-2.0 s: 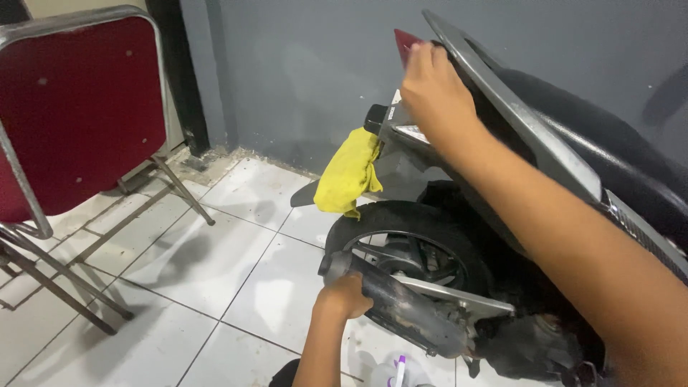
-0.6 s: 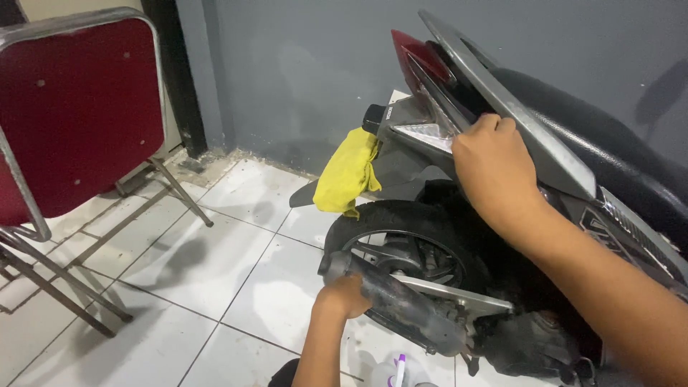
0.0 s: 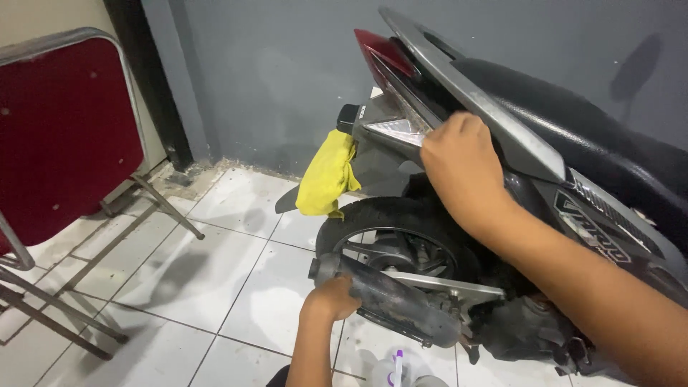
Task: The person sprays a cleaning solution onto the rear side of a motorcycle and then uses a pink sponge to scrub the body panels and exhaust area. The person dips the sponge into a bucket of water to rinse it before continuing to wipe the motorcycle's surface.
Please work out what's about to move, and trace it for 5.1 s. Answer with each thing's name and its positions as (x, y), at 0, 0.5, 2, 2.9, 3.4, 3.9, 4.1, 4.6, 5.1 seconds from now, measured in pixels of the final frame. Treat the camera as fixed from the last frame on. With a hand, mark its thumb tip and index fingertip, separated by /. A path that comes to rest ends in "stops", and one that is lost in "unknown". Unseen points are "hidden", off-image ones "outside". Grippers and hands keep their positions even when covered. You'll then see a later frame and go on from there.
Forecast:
pink sponge: hidden (444, 105) (388, 58) (411, 80) (418, 87) (424, 95) (427, 98) (471, 142) (445, 128)
right hand: (469, 152)/(457, 153) (452, 128)/(446, 131) (410, 88)/(393, 75) (426, 113)/(419, 112) (451, 141)/(433, 151) (456, 150)/(441, 158) (444, 127)/(427, 101) (477, 165)/(462, 150) (454, 149)/(448, 137)

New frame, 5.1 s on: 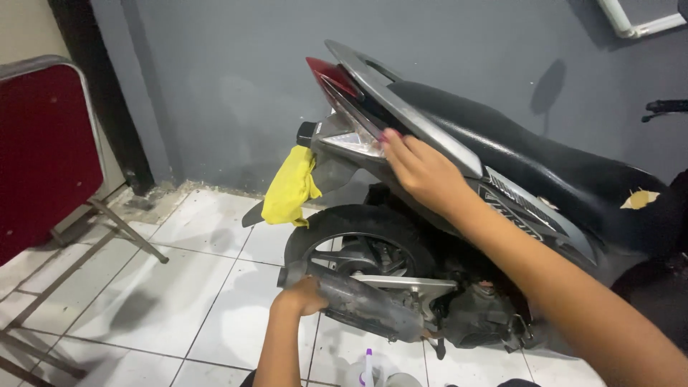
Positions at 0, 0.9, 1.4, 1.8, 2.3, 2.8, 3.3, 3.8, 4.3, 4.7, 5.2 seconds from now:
pink sponge: (384, 138) (406, 151) (376, 126) (421, 165) (427, 167) (392, 136) (369, 121) (348, 99) (392, 136) (432, 171) (458, 190)
right hand: (393, 154)/(387, 145) (407, 171)/(398, 160) (385, 145)/(371, 134) (424, 182)/(414, 175) (428, 180)/(423, 169) (414, 157)/(393, 138) (393, 146)/(370, 121) (376, 130)/(355, 113) (388, 139)/(378, 149) (439, 190)/(434, 172) (467, 205)/(466, 193)

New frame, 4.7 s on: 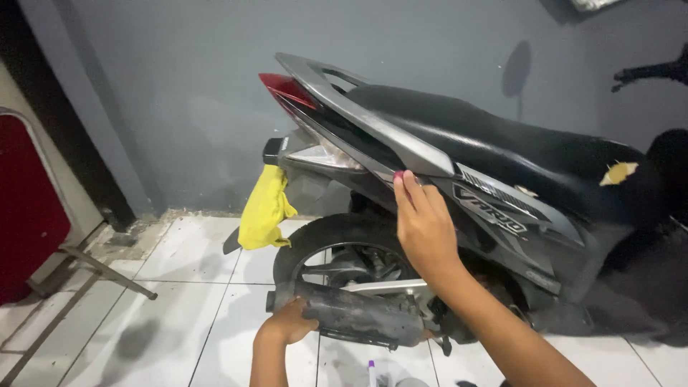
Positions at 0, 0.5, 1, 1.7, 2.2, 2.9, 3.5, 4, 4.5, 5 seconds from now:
pink sponge: (399, 176) (428, 193) (425, 185) (449, 207) (424, 185) (468, 224) (467, 219) (444, 206) (447, 204) (473, 233)
left hand: (313, 322)/(303, 302) (319, 323)/(306, 302) (326, 315)/(305, 296) (324, 308)/(307, 302) (322, 300)/(308, 299) (321, 297)/(304, 299) (318, 299)/(305, 300) (316, 302)/(305, 298) (317, 304)/(307, 300) (317, 311)/(305, 300)
right hand: (410, 196)/(401, 177) (441, 206)/(436, 195) (440, 200)/(431, 187) (463, 226)/(448, 209) (443, 201)/(426, 187) (481, 241)/(465, 228) (480, 239)/(463, 225) (461, 222)/(444, 209) (460, 221)/(445, 208) (488, 249)/(470, 236)

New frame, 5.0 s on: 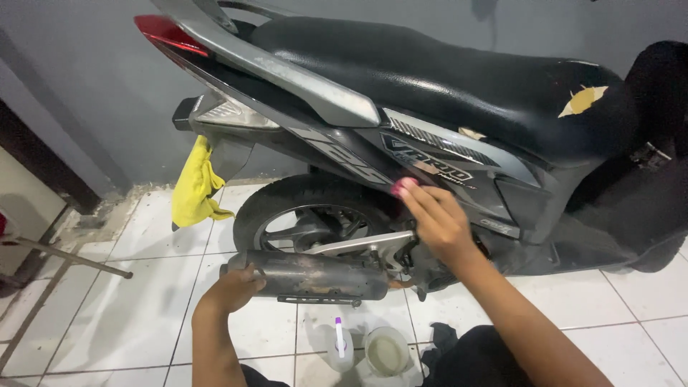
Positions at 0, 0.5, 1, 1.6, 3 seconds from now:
pink sponge: (402, 187) (416, 187) (477, 167) (493, 149) (419, 275)
left hand: (261, 280)/(253, 269) (260, 280)/(252, 268) (260, 283)/(258, 276) (260, 279)/(260, 282) (268, 290)/(265, 286)
right hand: (418, 203)/(399, 191) (430, 201)/(414, 187) (482, 183)/(477, 167) (494, 165)/(494, 149) (428, 270)/(429, 265)

